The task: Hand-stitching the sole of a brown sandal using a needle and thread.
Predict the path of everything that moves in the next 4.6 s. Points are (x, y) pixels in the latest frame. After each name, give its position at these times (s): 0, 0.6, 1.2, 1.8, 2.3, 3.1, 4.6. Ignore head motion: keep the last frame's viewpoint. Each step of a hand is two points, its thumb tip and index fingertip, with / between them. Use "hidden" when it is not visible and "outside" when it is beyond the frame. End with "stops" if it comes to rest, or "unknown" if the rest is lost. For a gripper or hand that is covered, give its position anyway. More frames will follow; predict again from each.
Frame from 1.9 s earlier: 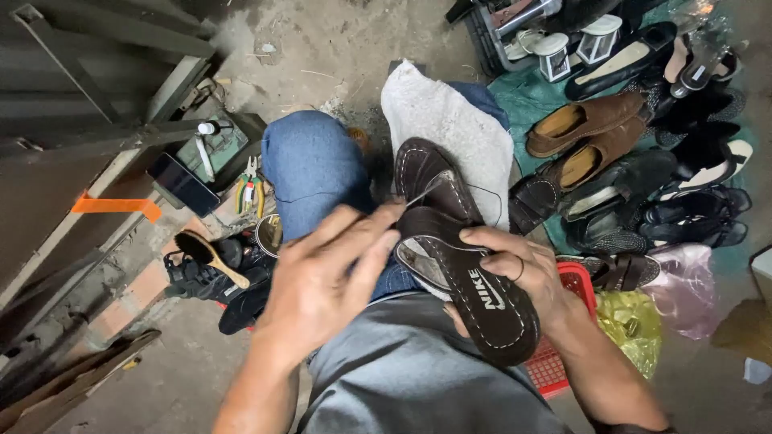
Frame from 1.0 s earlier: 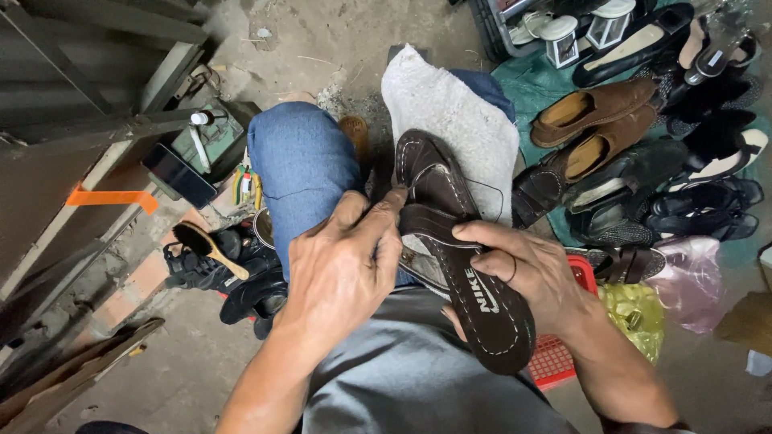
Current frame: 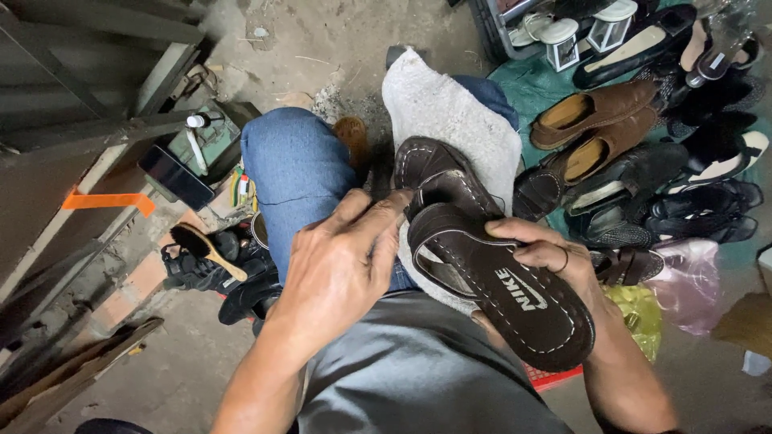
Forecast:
dark brown Nike sandal: (480, 253) (485, 252) (483, 252) (459, 248) (420, 259) (438, 253) (408, 258)
stitching awl needle: (408, 197) (410, 202) (415, 199) (407, 190) (379, 186) (401, 183) (380, 199)
dark stitching thread: (498, 200) (500, 201) (500, 200) (497, 196) (506, 197) (516, 194) (452, 179)
left hand: (386, 226)/(401, 194) (393, 226)/(403, 203) (397, 226)/(410, 200) (383, 228)/(401, 192) (356, 215)/(381, 189) (373, 200)/(401, 179) (393, 213)/(374, 193)
right hand: (481, 318)/(521, 252) (484, 315)/(533, 247) (482, 314)/(529, 248) (460, 288)/(467, 217) (418, 301)/(434, 217) (440, 271)/(436, 214) (460, 198)/(468, 161)

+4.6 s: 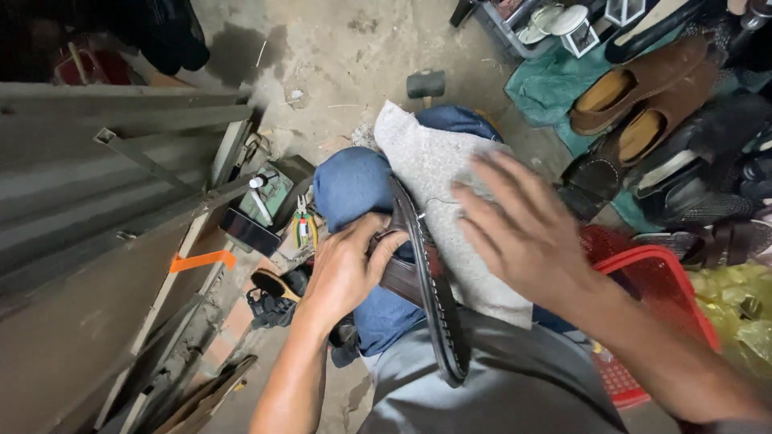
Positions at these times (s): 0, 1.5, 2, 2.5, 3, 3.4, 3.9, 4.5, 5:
dark brown Nike sandal: (425, 277) (428, 269) (428, 262) (422, 263) (424, 279) (427, 279) (429, 279) (429, 266) (432, 266)
stitching awl needle: (391, 229) (381, 234) (358, 253) (352, 251) (351, 272) (353, 247) (370, 261) (380, 244) (368, 251)
dark stitching thread: (446, 203) hidden (378, 237) (368, 245) (364, 239) (377, 234) (383, 249) (387, 241) (390, 237)
left hand: (403, 240)/(386, 224) (406, 233)/(375, 242) (375, 255)/(348, 274) (354, 249)/(356, 278) (333, 264)/(367, 285) (376, 235)/(380, 235) (386, 254)/(389, 281) (378, 252)/(390, 241) (386, 252)/(394, 248)
right hand: (458, 217)/(456, 184) (437, 208)/(396, 212) (446, 196)/(386, 203) (479, 242)/(465, 240) (380, 231)/(381, 234) (387, 227)/(385, 227) (412, 228)/(387, 206) (422, 228)/(427, 195) (424, 231)/(428, 199)

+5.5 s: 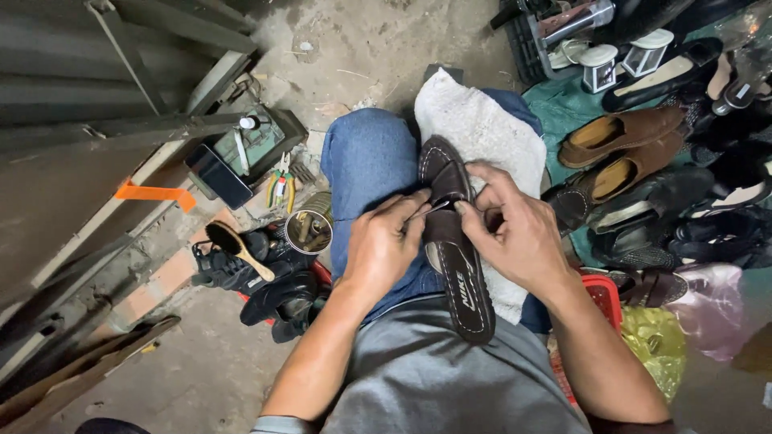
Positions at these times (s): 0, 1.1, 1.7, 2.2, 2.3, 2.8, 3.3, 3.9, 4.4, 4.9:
dark brown Nike sandal: (452, 239) (456, 232) (456, 231) (438, 234) (438, 234) (438, 234) (438, 234) (438, 234) (498, 238) (508, 249)
stitching awl needle: (420, 211) (429, 211) (404, 214) (244, 278) (244, 280) (367, 213) (395, 232) (382, 231) (390, 211) (430, 219)
dark stitching thread: (434, 205) (439, 206) (395, 217) (357, 227) (358, 225) (492, 188) (455, 191) (467, 205) (357, 201) (357, 201)
left hand: (421, 213)/(430, 197) (425, 208)/(433, 205) (422, 216)/(421, 215) (272, 270)/(272, 267) (273, 266)/(272, 265) (363, 232)/(374, 181) (396, 233)/(414, 208) (392, 230)/(404, 208) (382, 246)/(389, 217) (421, 239)/(436, 223)
right hand: (466, 211)/(470, 170) (480, 203)/(486, 167) (476, 204)/(478, 167) (500, 232)/(494, 248) (524, 217)/(505, 246) (581, 195)/(600, 169) (491, 233)/(486, 248) (483, 281)/(476, 245) (482, 296)/(547, 234) (461, 296)/(523, 225)

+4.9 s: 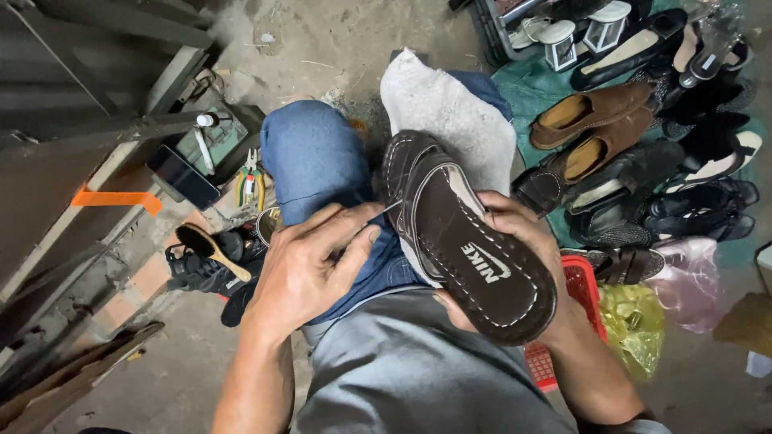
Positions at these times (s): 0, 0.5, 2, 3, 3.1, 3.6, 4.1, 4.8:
dark brown Nike sandal: (464, 236) (463, 233) (471, 220) (465, 241) (461, 244) (454, 247) (425, 256) (416, 257)
stitching awl needle: (381, 211) (385, 198) (397, 181) (405, 190) (402, 189) (400, 190) (397, 209) (382, 208)
dark stitching thread: (326, 193) (326, 193) (326, 193) (326, 193) (326, 193) (326, 193) (373, 199) (437, 206)
left hand: (373, 233)/(388, 214) (381, 208)/(386, 192) (372, 212)/(399, 193) (402, 218)/(421, 191) (402, 214)/(422, 191) (402, 216)/(420, 192) (386, 220)/(387, 209) (389, 232)/(382, 203)
right hand: (426, 286)/(482, 210) (455, 300)/(494, 211) (478, 255)/(470, 198) (454, 270)/(465, 211) (457, 266)/(459, 213) (453, 274)/(451, 221) (491, 267)/(479, 234) (463, 223)/(458, 208)

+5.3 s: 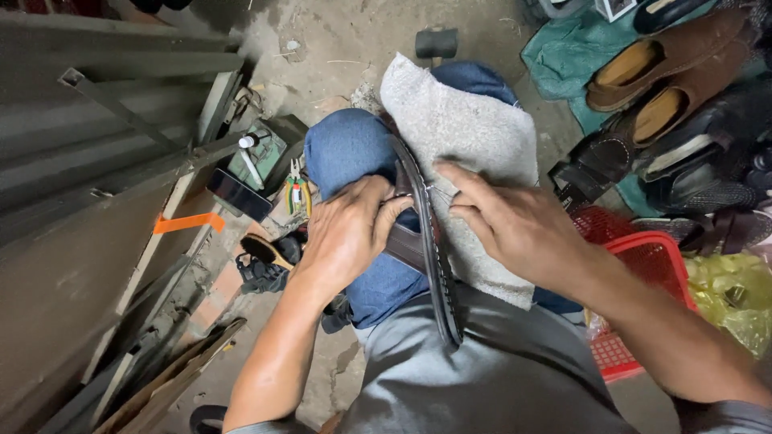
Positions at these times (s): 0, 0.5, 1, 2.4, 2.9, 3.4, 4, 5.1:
stitching awl needle: (393, 199) (381, 216) (310, 248) (360, 228) (350, 226) (384, 235) (281, 272) (381, 242)
dark stitching thread: (442, 188) (390, 211) (352, 229) (377, 220) (376, 220) (404, 223) (357, 240) (484, 223)
left hand: (408, 203)/(390, 202) (408, 218)/(365, 223) (328, 248)/(313, 260) (363, 225)/(371, 235) (390, 227)/(376, 239) (374, 223)/(389, 212) (305, 277)/(309, 281) (383, 247)/(393, 218)
right hand: (466, 209)/(444, 163) (463, 211)/(392, 185) (446, 207)/(402, 172) (402, 251)/(408, 176) (429, 237)/(413, 186) (443, 237)/(412, 240) (487, 233)/(496, 228) (528, 257)/(540, 282)

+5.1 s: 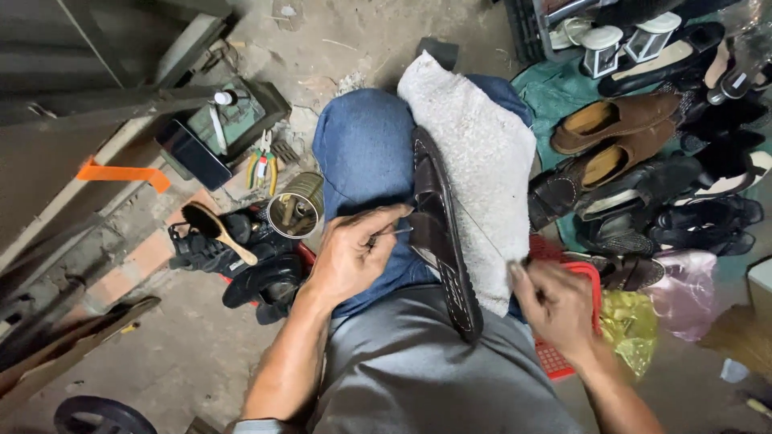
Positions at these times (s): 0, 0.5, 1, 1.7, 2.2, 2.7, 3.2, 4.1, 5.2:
dark brown Nike sandal: (440, 234) (440, 234) (463, 222) (463, 216) (470, 234) (482, 264) (502, 269) (447, 262) (447, 255)
stitching awl needle: (386, 234) (374, 206) (409, 216) (431, 202) (428, 193) (434, 206) (432, 209) (423, 217) (400, 217)
dark stitching thread: (482, 231) (478, 222) (359, 192) (359, 192) (359, 192) hidden hidden hidden hidden
left hand: (386, 239)/(403, 211) (370, 231)/(373, 195) (386, 256)/(397, 226) (419, 236)/(431, 204) (402, 232)/(423, 199) (402, 232)/(436, 208) (413, 231)/(437, 211) (433, 233)/(414, 219) (426, 218)/(387, 220)
right hand: (514, 270)/(518, 296) (490, 315)/(497, 248) (523, 272)/(476, 229) (515, 270)/(473, 231) (483, 314)/(539, 218) (464, 333)/(473, 261) (491, 310)/(492, 257) (500, 232)/(505, 220) (488, 221)/(443, 173)

